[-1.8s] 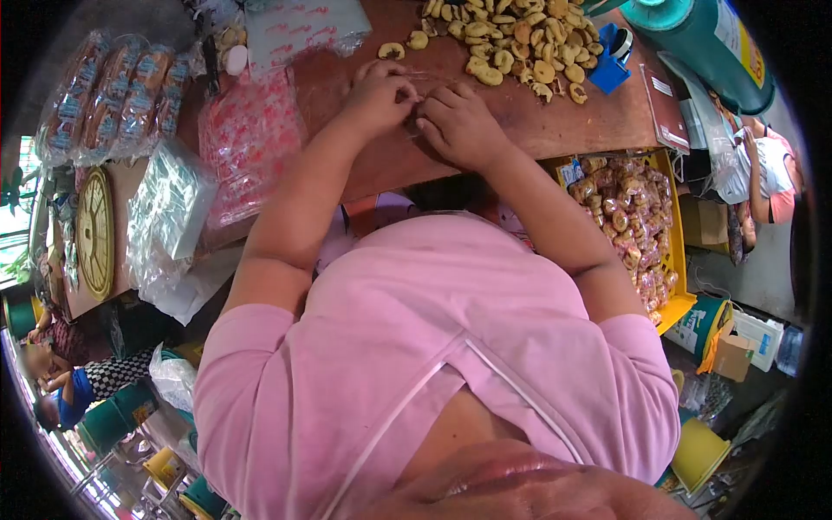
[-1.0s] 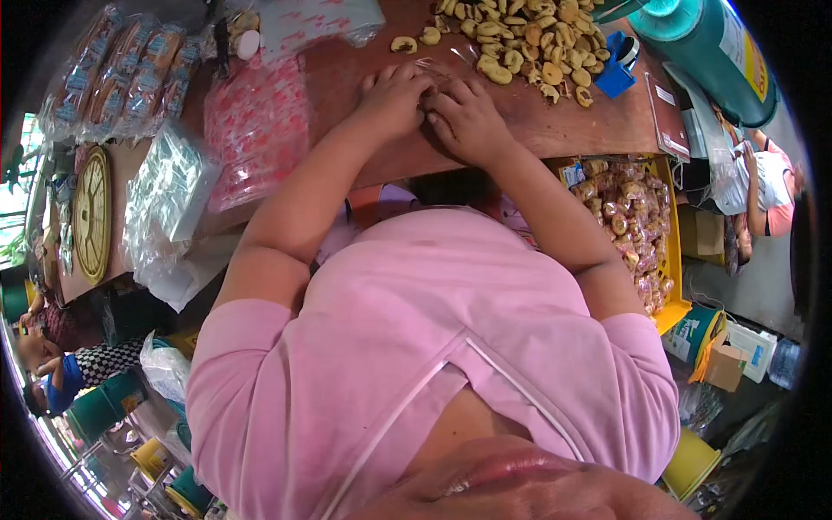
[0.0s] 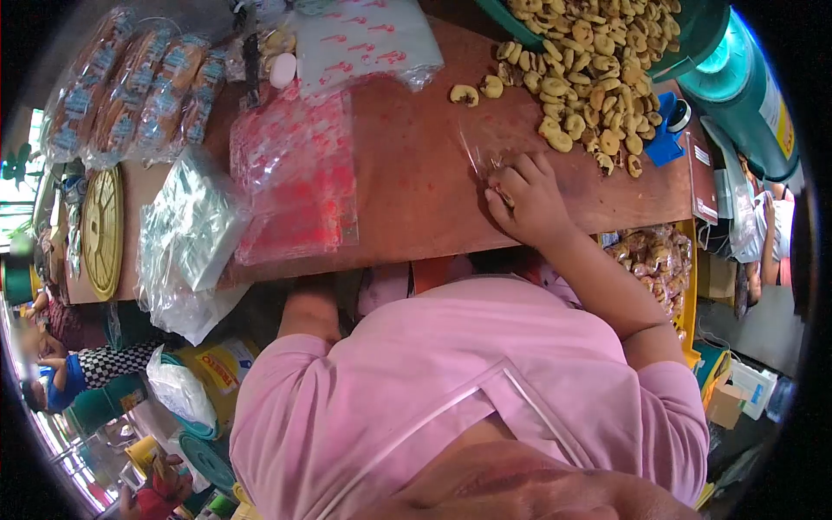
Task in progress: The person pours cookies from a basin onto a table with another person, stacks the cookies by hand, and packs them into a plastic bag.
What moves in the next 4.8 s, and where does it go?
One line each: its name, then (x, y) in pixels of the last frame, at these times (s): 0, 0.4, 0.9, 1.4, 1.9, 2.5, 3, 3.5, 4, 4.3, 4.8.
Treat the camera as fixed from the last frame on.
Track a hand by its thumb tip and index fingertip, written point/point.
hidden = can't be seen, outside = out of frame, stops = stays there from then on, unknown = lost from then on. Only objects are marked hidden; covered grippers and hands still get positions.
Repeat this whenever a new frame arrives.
clear plastic bag of stacked cookies: (494, 177) (489, 175) (492, 180) (498, 188) (503, 181) (504, 176) (509, 195) (515, 201) (514, 208) (515, 211) (522, 214)
left hand: (347, 231)/(340, 234) (349, 221)/(340, 224) (337, 256)/(341, 247) (287, 296)/(377, 250) unknown
right hand: (495, 192)/(498, 181) (494, 190)/(497, 177) (494, 190)/(498, 182) (493, 200)/(500, 187) (500, 199)/(506, 183) (500, 200)/(510, 186) (518, 227)/(506, 194) (539, 239)/(553, 199) (538, 249)/(543, 236) (539, 242)/(542, 234) (535, 216)/(536, 210)

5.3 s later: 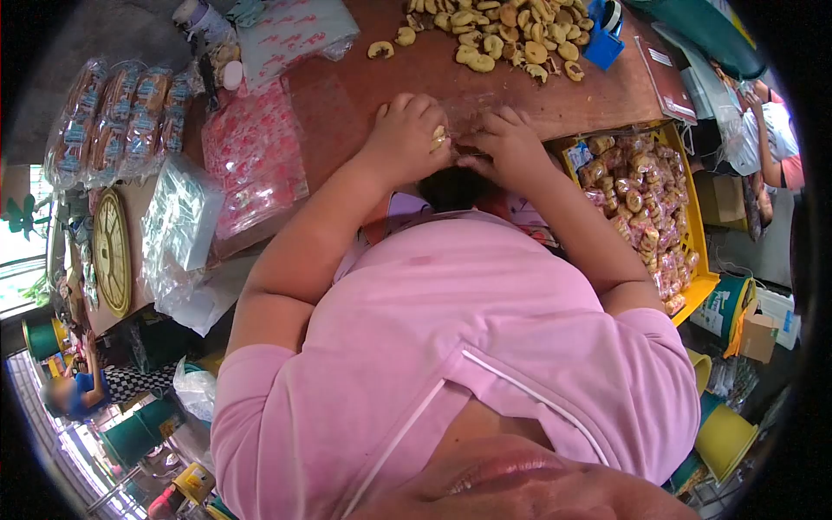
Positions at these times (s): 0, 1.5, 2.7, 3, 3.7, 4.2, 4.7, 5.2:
clear plastic bag of stacked cookies: (445, 135) (443, 128) (452, 123) (437, 123) (478, 122) (508, 110) (503, 95) (493, 86)
left hand: (442, 143)/(441, 123) (455, 141)/(441, 125) (468, 134)/(449, 122) (433, 142)/(438, 131) (480, 142)/(497, 106) (521, 132)/(508, 101) (523, 112)/(504, 90) (469, 28)/(491, 67)
right hand: (473, 157)/(469, 142) (470, 125)/(458, 115) (470, 129)/(461, 116) (473, 129)/(455, 116) (570, 74)/(569, 62) (611, 25)/(604, 29) (599, 66)/(601, 71) (498, 130)/(519, 120)

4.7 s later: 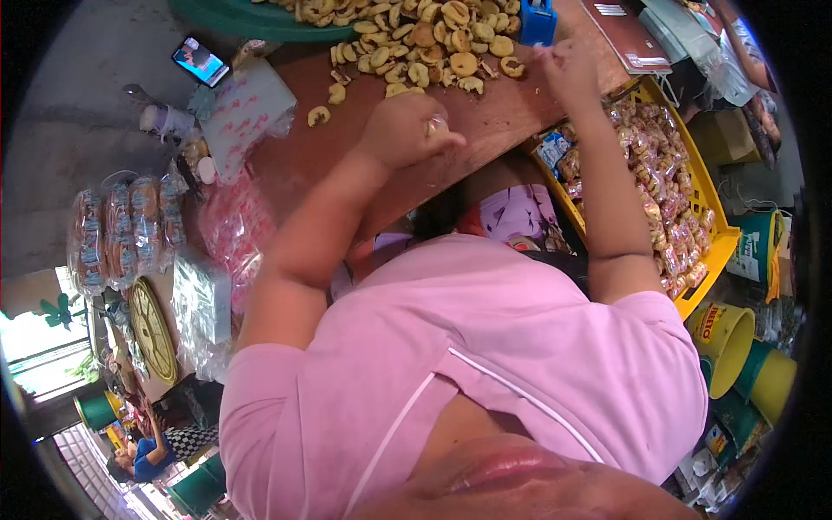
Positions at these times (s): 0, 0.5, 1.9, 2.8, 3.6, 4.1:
clear plastic bag of stacked cookies: (435, 127) (383, 154) (635, 157) hidden hidden hidden
empty clear plastic bag: hidden hidden (297, 186) (393, 167) (339, 140) (360, 113)
left hand: (459, 140)/(437, 120) (332, 113)/(386, 125) (300, 191)/(290, 192) (370, 163)/(361, 157) (349, 147)/(354, 134) (360, 147)/(363, 128)
right hand: (535, 52)/(541, 54) (398, 198)/(419, 178) (625, 152)/(631, 133) (433, 154)/(430, 154) (333, 76)/(327, 57) (329, 67)/(334, 58)

